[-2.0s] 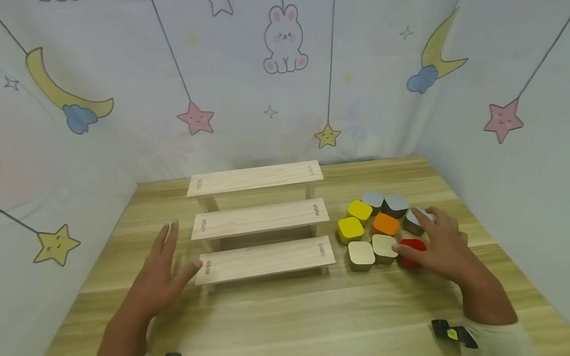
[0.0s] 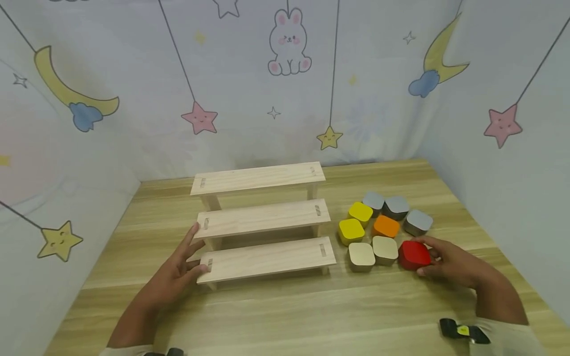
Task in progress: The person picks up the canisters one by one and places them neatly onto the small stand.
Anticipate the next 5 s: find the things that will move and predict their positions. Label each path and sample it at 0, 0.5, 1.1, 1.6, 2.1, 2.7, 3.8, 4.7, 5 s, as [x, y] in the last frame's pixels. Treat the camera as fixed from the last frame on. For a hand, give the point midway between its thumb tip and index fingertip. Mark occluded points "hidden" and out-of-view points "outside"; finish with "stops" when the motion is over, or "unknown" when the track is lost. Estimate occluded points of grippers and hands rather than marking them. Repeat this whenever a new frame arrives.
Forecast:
red canister: [414, 255] [420, 251] [416, 238] [405, 220] [382, 204] [340, 186] [239, 164] [210, 171] [210, 172]
right hand: [405, 256] [409, 254] [408, 238] [397, 221] [376, 205] [333, 188] [236, 171] [210, 175] [209, 177]

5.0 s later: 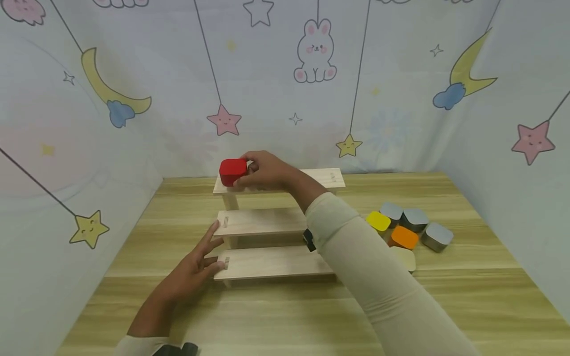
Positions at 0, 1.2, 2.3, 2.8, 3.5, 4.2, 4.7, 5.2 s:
right hand: [232, 176] [233, 180] [281, 166] [320, 186] [369, 225] [392, 241] [393, 256] [392, 259]

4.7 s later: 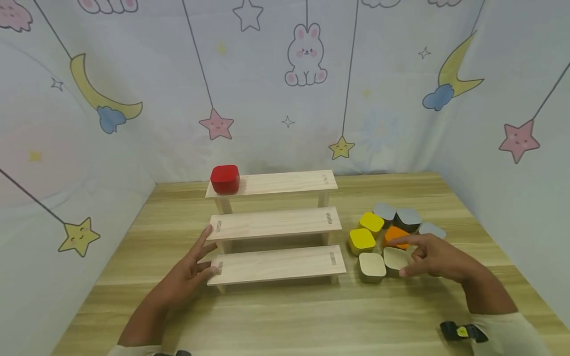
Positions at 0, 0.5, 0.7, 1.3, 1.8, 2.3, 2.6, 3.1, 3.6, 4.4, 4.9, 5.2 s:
gold canister: [396, 261] [396, 261] [396, 261] [397, 262] [401, 261] [405, 259] [402, 250] [378, 232] [343, 213] [298, 172] [281, 169] [272, 173]
right hand: [386, 256] [385, 259] [387, 259] [387, 261] [392, 259] [396, 254] [394, 248] [373, 229] [338, 211] [294, 170] [276, 167] [267, 171]

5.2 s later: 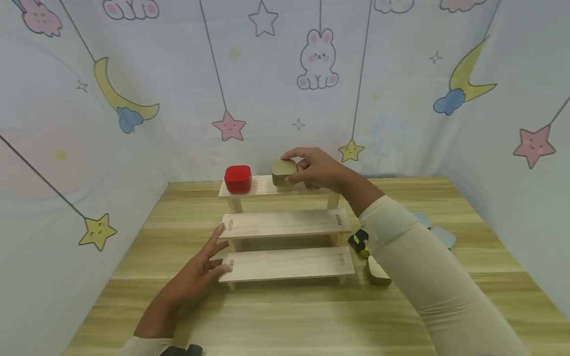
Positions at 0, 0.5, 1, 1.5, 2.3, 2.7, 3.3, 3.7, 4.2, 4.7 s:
right hand: [279, 172] [280, 174] [280, 174] [280, 175] [296, 168] [322, 162] [340, 183] [356, 201] [369, 233] [378, 254]

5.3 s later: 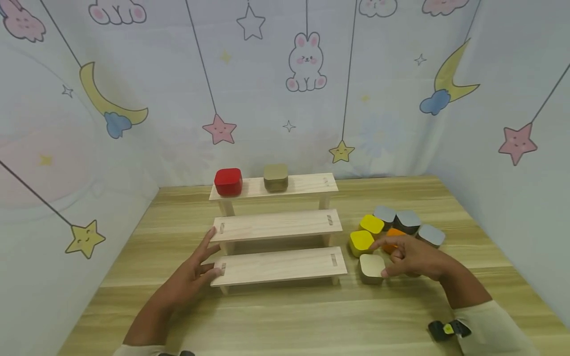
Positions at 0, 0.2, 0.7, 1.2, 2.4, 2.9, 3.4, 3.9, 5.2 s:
gold canister: [371, 269] [371, 269] [371, 269] [372, 269] [375, 258] [375, 244] [368, 229] [352, 207] [329, 172]
right hand: [369, 260] [370, 262] [369, 264] [368, 266] [372, 253] [371, 240] [365, 223] [350, 205] [327, 168]

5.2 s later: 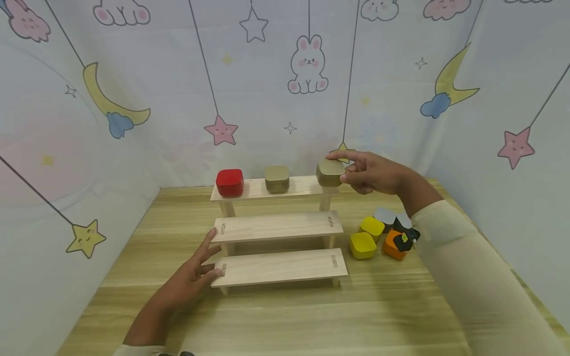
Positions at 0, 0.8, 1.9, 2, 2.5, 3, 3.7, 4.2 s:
gold canister: [330, 173] [317, 176] stops
right hand: [328, 169] [314, 171] [318, 170] [319, 170] [337, 174] [352, 188] [374, 217] [390, 228]

